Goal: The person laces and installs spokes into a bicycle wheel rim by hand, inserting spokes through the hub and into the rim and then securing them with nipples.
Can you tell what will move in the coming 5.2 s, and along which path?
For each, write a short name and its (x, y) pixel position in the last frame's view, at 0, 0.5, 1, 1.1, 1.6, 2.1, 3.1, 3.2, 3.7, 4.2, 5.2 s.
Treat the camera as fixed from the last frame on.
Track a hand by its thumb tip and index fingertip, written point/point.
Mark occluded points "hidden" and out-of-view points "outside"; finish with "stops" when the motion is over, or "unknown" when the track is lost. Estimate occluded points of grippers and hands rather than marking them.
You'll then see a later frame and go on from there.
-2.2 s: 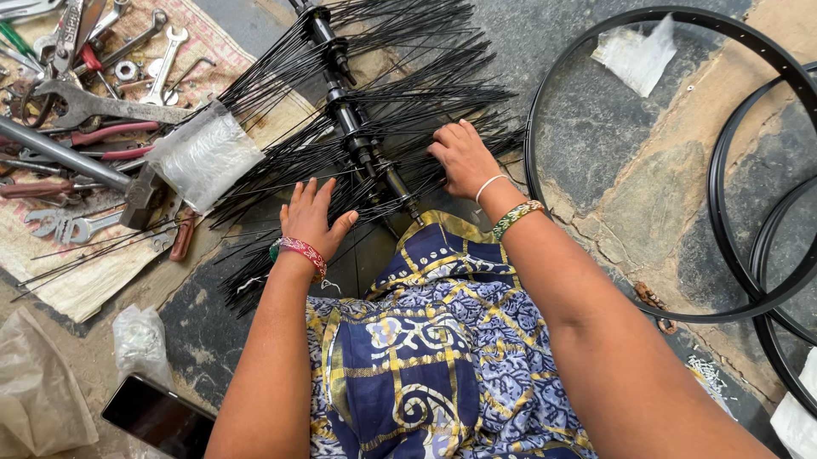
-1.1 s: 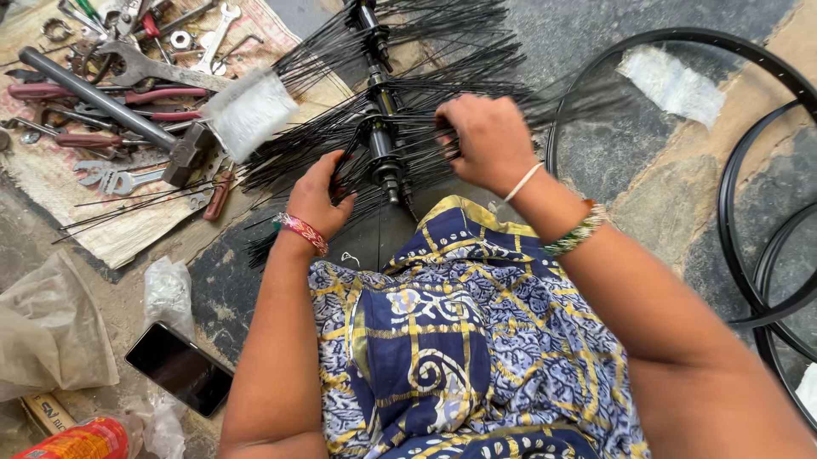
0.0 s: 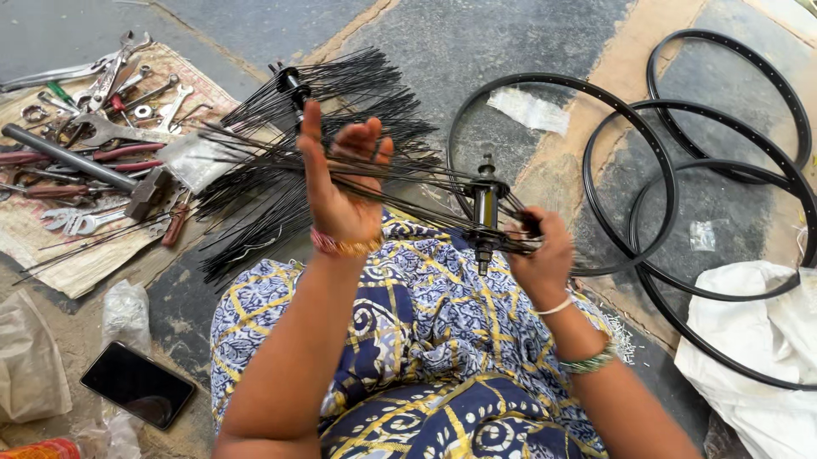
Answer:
black wheel hub with spokes: (485, 212) (481, 190) (497, 219) (491, 205) (488, 198) (463, 201) (436, 98) (440, 88) (485, 157) (454, 100) (439, 72)
left hand: (292, 149)/(313, 104) outside outside/(638, 2) outside/(612, 13) (517, 99)/(514, 108) (503, 94)/(492, 135) outside/(436, 9) outside (542, 30)/(521, 80) outside/(471, 47) outside
right hand: (506, 225)/(521, 213) (499, 238)/(536, 164) (524, 103)/(509, 117) (547, 80)/(531, 98) (599, 31)/(572, 55) outside (503, 323)/(474, 291) (544, 284)/(485, 256) (558, 2)/(551, 8) (438, 210)/(413, 94) (463, 222)/(452, 179)

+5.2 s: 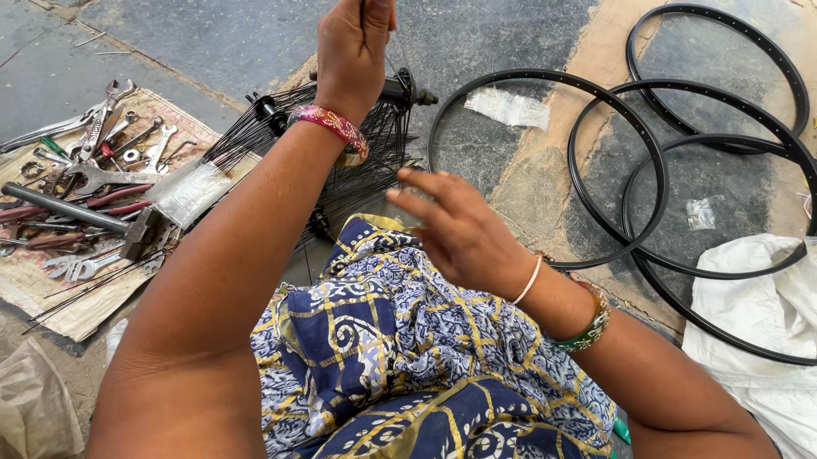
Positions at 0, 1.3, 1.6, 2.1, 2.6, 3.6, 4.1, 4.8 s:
black wheel hub with spokes: (380, 91) (401, 166) (400, 179) (376, 180) (391, 186) (397, 183) (390, 188) (405, 178)
left hand: outside/(384, 20) (352, 76)/(379, 102) (412, 104)/(420, 105) (334, 87)/(356, 113) (360, 101)/(379, 120) (381, 88)/(411, 104) (302, 59)/(369, 96) (359, 36)/(419, 83)
right hand: (418, 235)/(396, 195) (445, 100)/(415, 75) (440, 75)/(396, 44) (440, 207)/(430, 207) (425, 230)/(438, 225) (401, 144)/(405, 121) (496, 68)/(459, 105) (467, 90)/(441, 120)

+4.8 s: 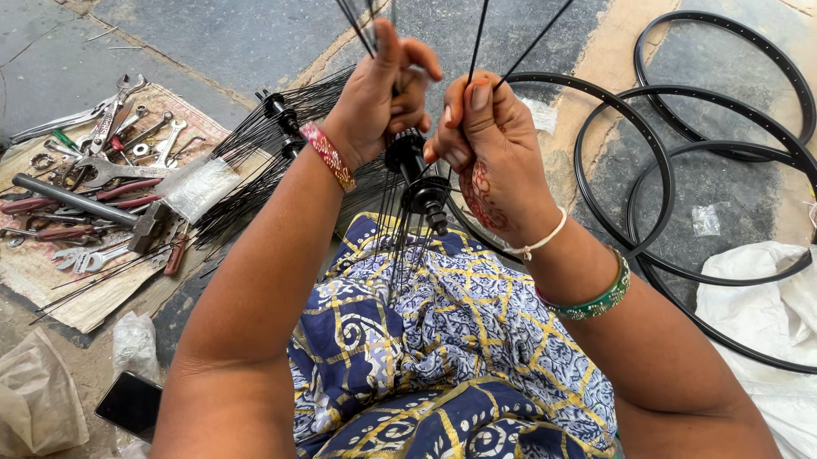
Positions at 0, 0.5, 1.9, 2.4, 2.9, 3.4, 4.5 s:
black wheel hub with spokes: (416, 173) (427, 178) hidden hidden outside (563, 161) (545, 188)
black bicycle rim: (557, 172) (557, 172) (553, 159) (563, 160) (593, 46) (499, 40) (483, 56)
left hand: (375, 30)/(432, 79) (473, 109)/(459, 58) (476, 239)/(477, 229) (521, 274)/(513, 265) (558, 101)/(532, 120) (474, 164)/(475, 177) (447, 177)/(458, 184)
right hand: (483, 86)/(455, 116) (492, 77)/(469, 104) unknown

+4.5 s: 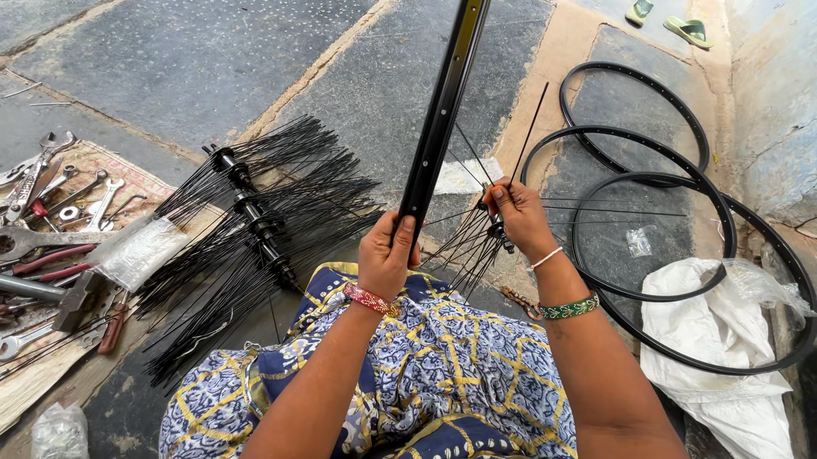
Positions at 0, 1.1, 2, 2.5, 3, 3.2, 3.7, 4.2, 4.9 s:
black wheel hub with spokes: (498, 222) (461, 244) (445, 237) (433, 244) (429, 276) (430, 270) (427, 281) (421, 268) (441, 260)
black bicycle rim: (443, 112) (451, 120) (454, 132) (461, 155) (436, 176) (450, 179) (457, 199) (435, 208) (415, 204)
left hand: (411, 220)/(421, 226) (403, 246)/(411, 253) (401, 265)/(409, 276) (392, 310)/(401, 316) (373, 293)/(417, 309) (381, 303)/(417, 339) (414, 280)/(417, 269) (405, 249)/(408, 261) (432, 260)/(425, 266)
right hand: (493, 188)/(487, 196) (464, 185)/(455, 208) (459, 181)/(449, 199) (448, 199)/(440, 211) (434, 221)/(423, 239) (438, 225)/(423, 232) (428, 237)/(419, 246) (578, 277)/(573, 267) (562, 322)/(558, 316)

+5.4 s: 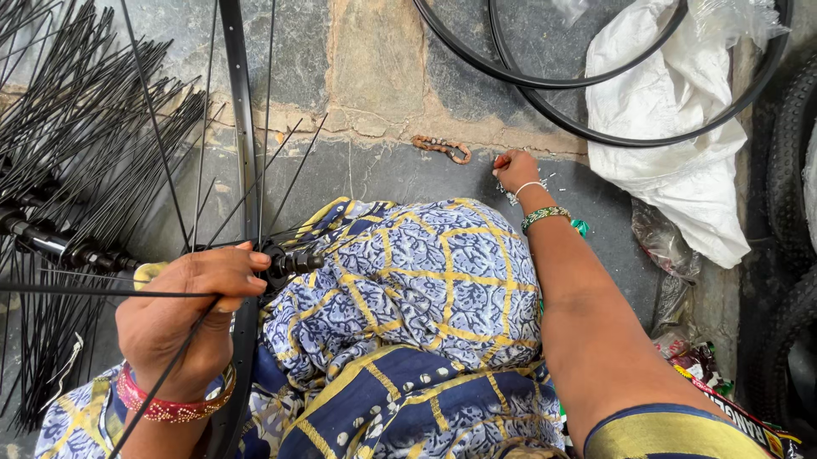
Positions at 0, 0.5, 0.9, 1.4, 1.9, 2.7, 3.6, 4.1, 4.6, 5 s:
black wheel hub with spokes: (264, 265) (259, 274) (260, 283) (267, 284) (264, 290) (261, 291) stops
black bicycle rim: (115, 242) (101, 243) (180, 213) (260, 126) (263, 129) (266, 126) (264, 124) (257, 123) stops
small silver spoke nipple: hidden hidden hidden (327, 23) hidden outside hidden hidden hidden hidden
left hand: (248, 279)/(250, 280) (249, 282)/(250, 283) (273, 267)/(284, 261) (286, 277)/(290, 269) (295, 282)/(296, 273) (293, 280)/(299, 267) (290, 278)/(295, 268) (293, 282)/(296, 274) stops
right hand: (496, 171)/(498, 167) (529, 166)/(531, 158) (533, 144)/(529, 142) unknown

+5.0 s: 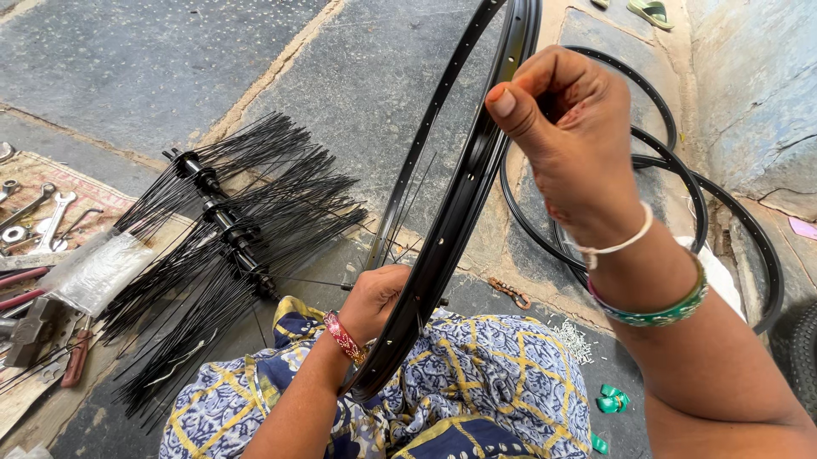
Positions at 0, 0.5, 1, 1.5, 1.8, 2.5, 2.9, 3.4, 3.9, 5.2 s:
black bicycle rim: (440, 191) (446, 191) (439, 186) (434, 178) (434, 176) (443, 179) (438, 177) (442, 180) (452, 183) (450, 179)
small silver spoke nipple: (510, 100) (516, 102) (498, 98) (490, 79) (488, 74) (520, 75) (505, 74) (508, 79) (532, 92) (517, 92)
small silver spoke nipple: hidden hidden hidden hidden hidden (424, 292) (420, 300) (421, 312) hidden hidden
left hand: (420, 294)/(422, 288) (420, 296)/(424, 286) (415, 291)/(419, 285) (412, 282)/(416, 273) (412, 277)/(418, 264) (426, 280)/(427, 275) (426, 285)/(422, 279) (420, 285)/(411, 281) (425, 289)/(426, 284) (424, 297)/(422, 286)
right hand: (491, 93)/(496, 104) (490, 113)/(497, 99) (508, 87)/(506, 89) (491, 278)/(481, 261) (526, 235)/(526, 223) (425, 300)/(404, 284) (403, 321)/(413, 284) (395, 332)/(410, 296) (405, 359)/(400, 291) (420, 324)/(397, 272)

